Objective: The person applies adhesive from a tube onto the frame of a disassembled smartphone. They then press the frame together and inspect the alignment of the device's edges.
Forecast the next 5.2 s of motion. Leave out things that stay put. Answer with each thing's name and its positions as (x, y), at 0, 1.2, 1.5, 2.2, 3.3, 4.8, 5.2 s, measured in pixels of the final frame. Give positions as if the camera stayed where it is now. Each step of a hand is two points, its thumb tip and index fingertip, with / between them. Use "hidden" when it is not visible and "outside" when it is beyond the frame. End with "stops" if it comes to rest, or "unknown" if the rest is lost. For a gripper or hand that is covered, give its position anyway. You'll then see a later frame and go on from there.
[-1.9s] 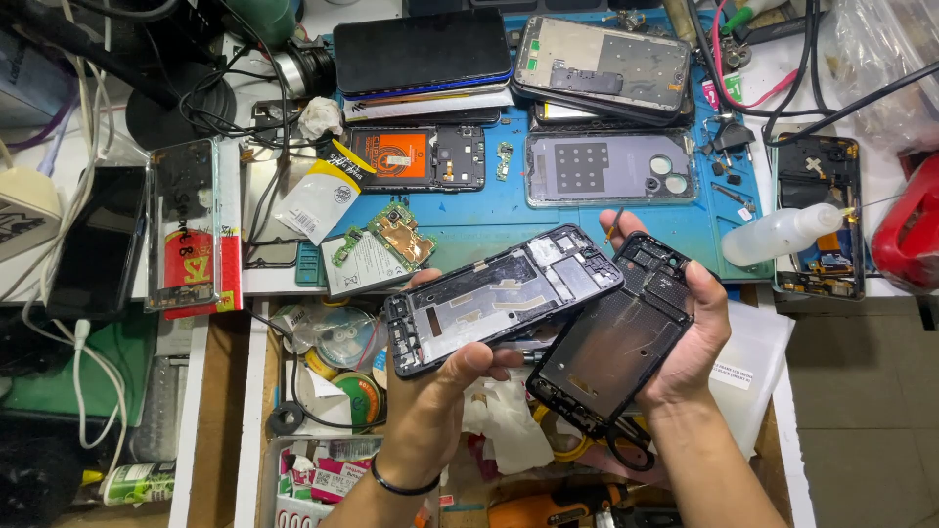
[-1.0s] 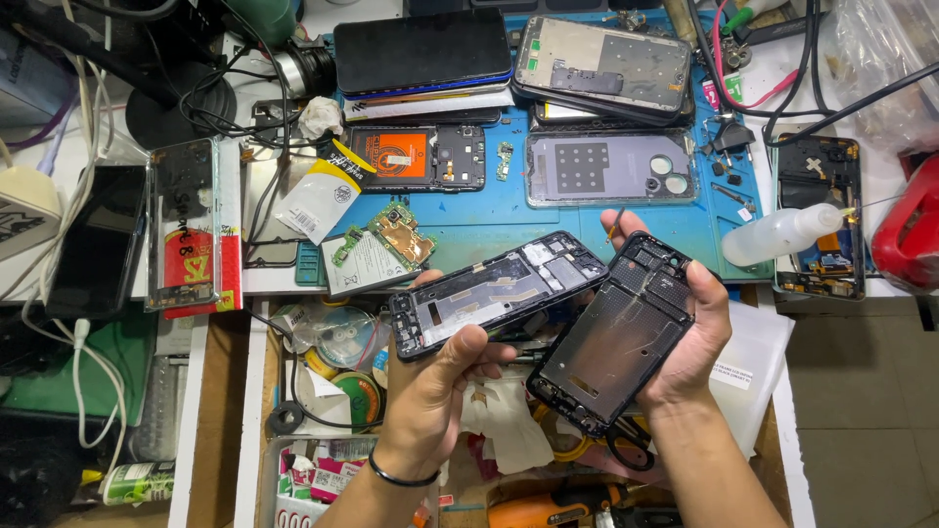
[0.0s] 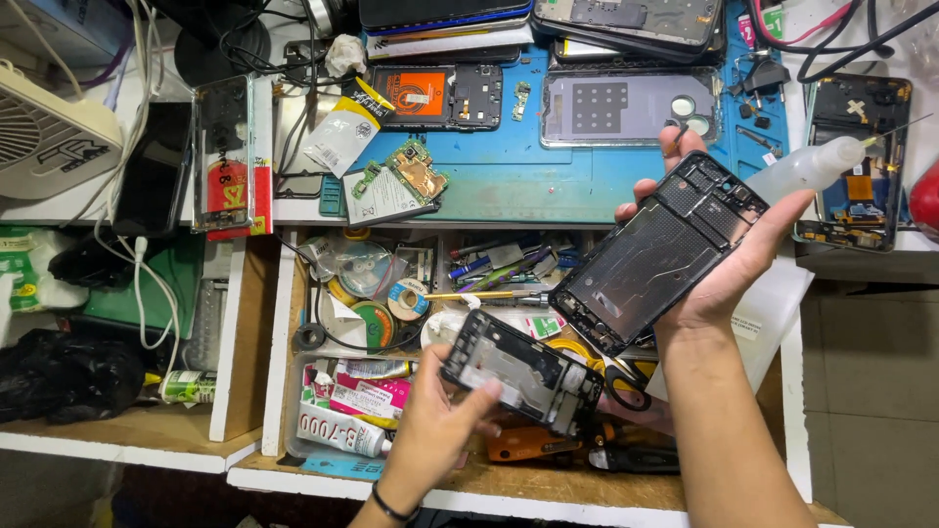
phone frame with silver metal plate: (521, 373) (556, 405) stops
black phone frame: (660, 252) (599, 297) (574, 313) (580, 306) (598, 298) (609, 297) (610, 295)
B-7000 glue tube: (337, 431) (334, 357) (508, 240) (563, 268) (601, 252) (593, 262) (594, 260)
small white tube cap: (389, 446) (261, 325) (365, 228) (452, 254) (490, 235) (479, 256) (475, 248)
small flex cable: (678, 132) (577, 180) (575, 179) (570, 178) (601, 159) (604, 158) (609, 156)
left hand: (498, 387)/(476, 365) (327, 382)/(328, 350) (471, 249)/(378, 167) (532, 269)/(464, 239) (490, 221)/(467, 278) (495, 256)/(472, 269) (493, 260)/(473, 249)
right hand: (805, 201)/(686, 138) (688, 201)/(573, 167) (625, 253)/(530, 193) (600, 269)/(573, 170) (626, 236)/(611, 151) (629, 243)/(620, 148) (631, 243)/(622, 146)

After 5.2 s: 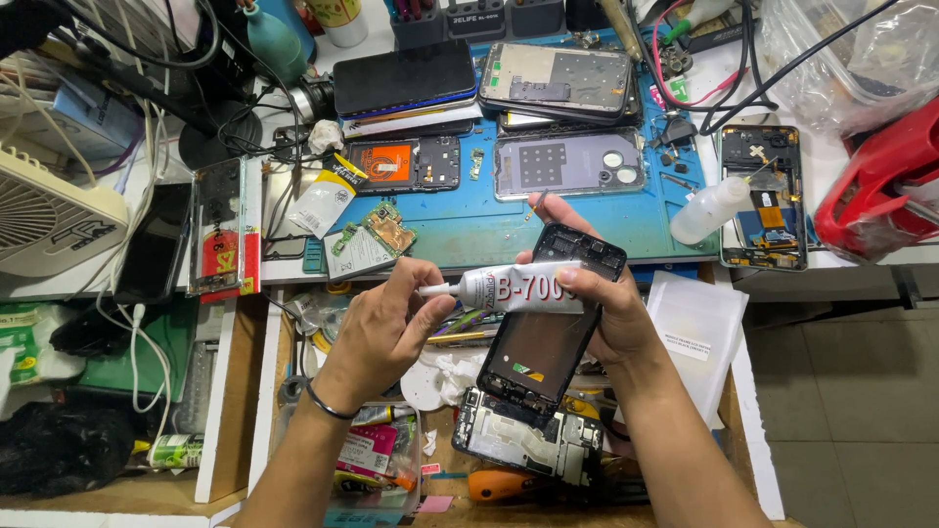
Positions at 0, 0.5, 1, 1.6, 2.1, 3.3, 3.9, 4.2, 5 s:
black phone frame: (550, 323) (566, 309) (573, 304) (556, 310) (543, 331) (509, 328) (509, 318) stops
B-7000 glue tube: (518, 289) (542, 272) (554, 259) (490, 259) (348, 349) (420, 298) (430, 315) stops
small white tube cap: (433, 290) (412, 234) (458, 222) stops
small flex cable: (536, 205) (566, 187) (582, 181) (555, 195) (511, 219) (501, 226) stops
left hand: (448, 299)/(433, 292) (403, 236)/(408, 251) (455, 225)/(447, 197) (469, 260)/(474, 245) (319, 359)/(333, 339) (454, 298)/(454, 276) (469, 304)/(464, 286) stops
right hand: (559, 275)/(549, 196) (582, 258)/(578, 184) (595, 251)/(592, 179) (619, 243)/(570, 193) (602, 231)/(521, 207) (571, 248)/(513, 216) (570, 249)/(515, 219) stops

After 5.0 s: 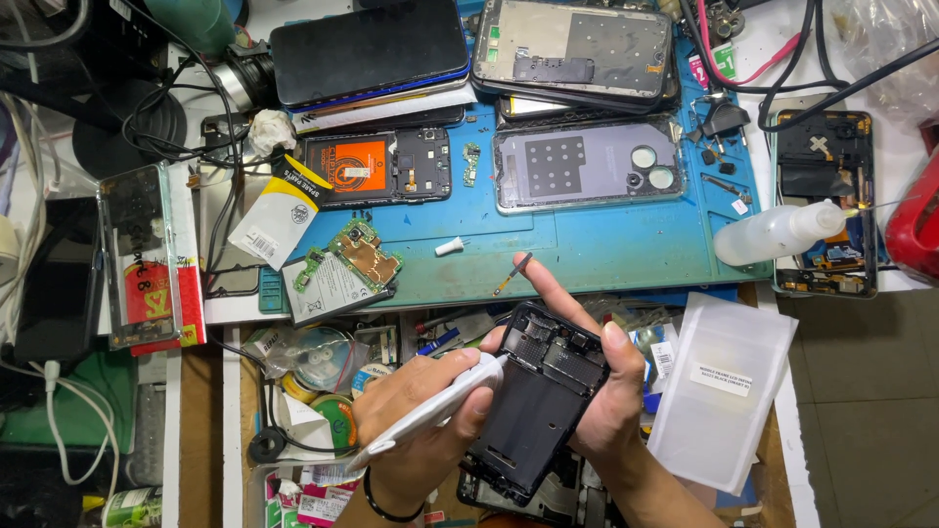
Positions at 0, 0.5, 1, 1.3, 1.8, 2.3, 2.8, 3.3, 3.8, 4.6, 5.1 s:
black phone frame: (534, 402) (533, 404) (533, 404) (533, 404) (530, 408) (527, 415) (527, 418) (526, 432) (548, 410) stops
B-7000 glue tube: (433, 408) (432, 407) (433, 405) (433, 405) (392, 386) (375, 390) (364, 391) (109, 494) (390, 408) (442, 409) (441, 411)
small flex cable: (512, 274) (512, 275) (511, 274) (511, 274) (511, 275) (501, 281) (498, 285) (481, 296) (526, 268) stops
left hand: (482, 389)/(473, 359) (484, 385)/(474, 356) (482, 386)/(475, 357) (484, 386)/(474, 357) (442, 383)/(441, 348) (388, 406)/(430, 377) (360, 414)/(410, 344) (195, 523)/outside (449, 408)/(432, 361) (491, 395)/(478, 360) (488, 397)/(478, 361)
right hand: (611, 321)/(523, 262) (608, 321)/(520, 262) (608, 323)/(520, 263) (608, 321)/(520, 262) (608, 317)/(519, 261) (600, 315)/(513, 268) (599, 318)/(509, 272) (587, 320)/(493, 276) (631, 311)/(537, 252) (627, 318)/(530, 254) (628, 317)/(530, 255)

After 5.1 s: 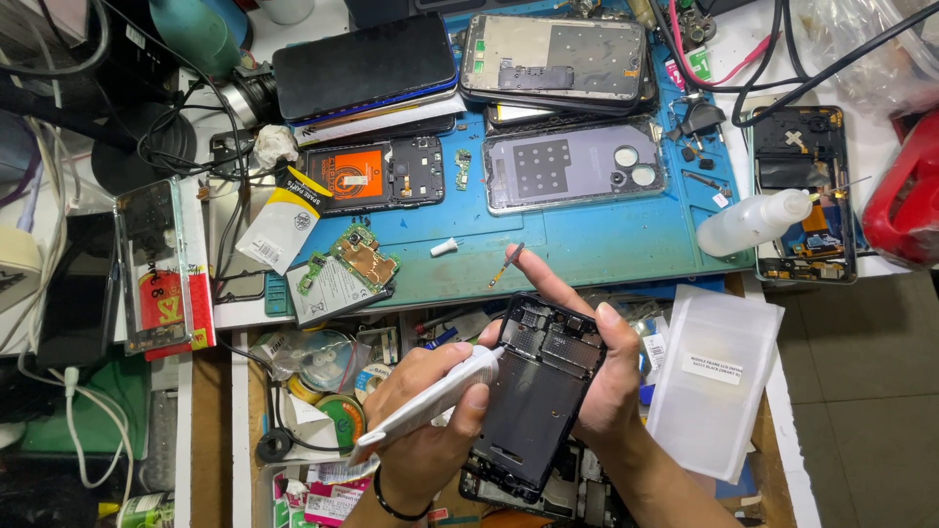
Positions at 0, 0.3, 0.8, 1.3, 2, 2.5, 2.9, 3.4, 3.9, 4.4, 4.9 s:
black phone frame: (534, 393) (531, 394) (531, 397) (532, 397) (508, 429) (545, 385) (549, 377) stops
B-7000 glue tube: (433, 399) (416, 393) (428, 399) (422, 395) (234, 460) (232, 441) (424, 400) (460, 392) stops
small flex cable: (506, 265) (505, 264) (503, 267) (504, 266) (456, 302) (540, 245) stops
left hand: (477, 384)/(467, 352) (463, 386)/(455, 348) (478, 383)/(468, 350) (472, 384)/(463, 349) (283, 467)/(259, 398) (274, 430)/(208, 379) (473, 385)/(450, 341) (502, 376)/(485, 338) stops
right hand: (604, 303)/(515, 251) (604, 303)/(515, 251) (600, 304)/(512, 252) (602, 301)/(515, 252) (557, 319)/(471, 291) (633, 289)/(552, 232) stops

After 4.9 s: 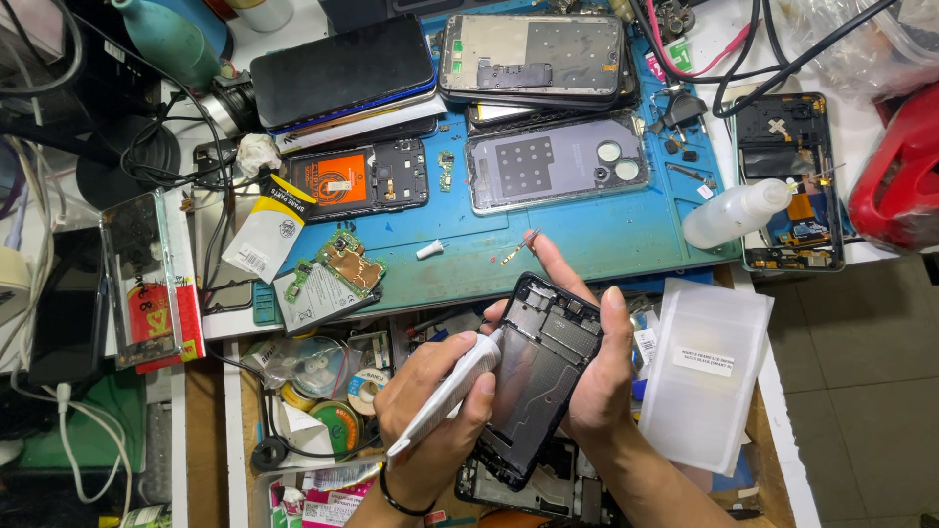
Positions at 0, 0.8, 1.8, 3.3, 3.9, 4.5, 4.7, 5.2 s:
black phone frame: (531, 378) (529, 379) (528, 381) (513, 414) (530, 382) (539, 373) (531, 383) (525, 401)
B-7000 glue tube: (446, 393) (402, 450) (443, 397) hidden (263, 499) outside (352, 516) (312, 434)
small flex cable: (518, 248) (517, 249) (513, 250) (481, 273) (545, 240) (563, 236) (548, 244) (526, 255)
left hand: (486, 373)/(472, 338) (448, 434)/(426, 389) (480, 372)/(472, 340) unknown
right hand: (617, 289)/(534, 238) (612, 286)/(533, 238) (609, 287)/(530, 240) (581, 290)/(492, 256) (629, 278)/(560, 233) (647, 287)/(577, 226) (633, 298)/(564, 234) (630, 303)/(544, 238)

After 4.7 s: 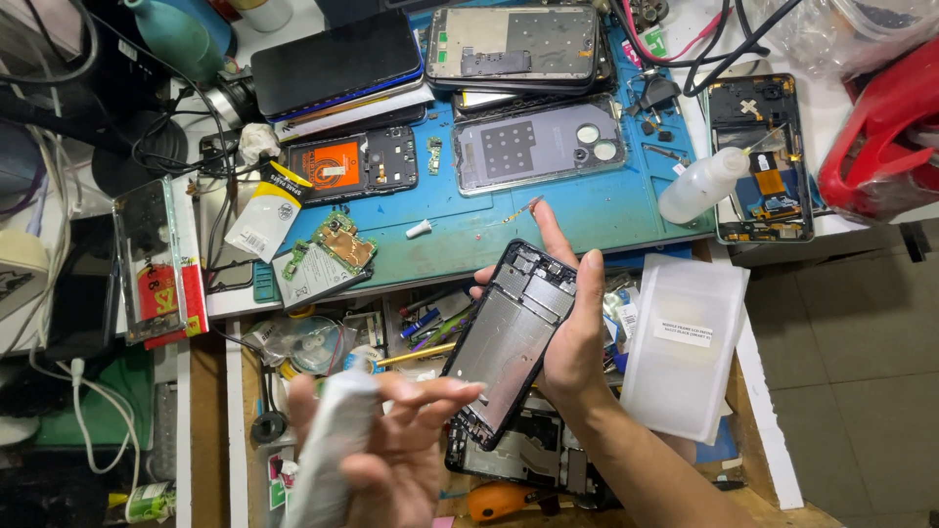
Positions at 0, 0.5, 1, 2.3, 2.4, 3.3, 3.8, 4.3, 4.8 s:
black phone frame: (508, 342) (501, 356) (506, 361) (503, 369) (505, 363) (509, 369) (510, 357) (501, 362) (501, 364)
B-7000 glue tube: (332, 447) (296, 376) hidden outside outside (369, 321) (326, 363) (326, 486) (384, 451)
small flex cable: (522, 210) (500, 218) (493, 217) (486, 223) (488, 218) (463, 233) (478, 221) (466, 229) (467, 231)
left hand: (350, 466)/(301, 387) (317, 361)/(311, 331) (136, 473)/outside outside outside (379, 345)/(394, 335) (344, 380)/(279, 318) (347, 496)/(334, 468) (410, 463)/(388, 432)
right hand: (598, 253)/(541, 204) (593, 256)/(520, 206) (598, 249)/(509, 203) (592, 259)/(501, 208) (595, 251)/(503, 203) (520, 289)/(476, 222) (538, 278)/(496, 210) (528, 284)/(490, 214) (525, 284)/(487, 214)

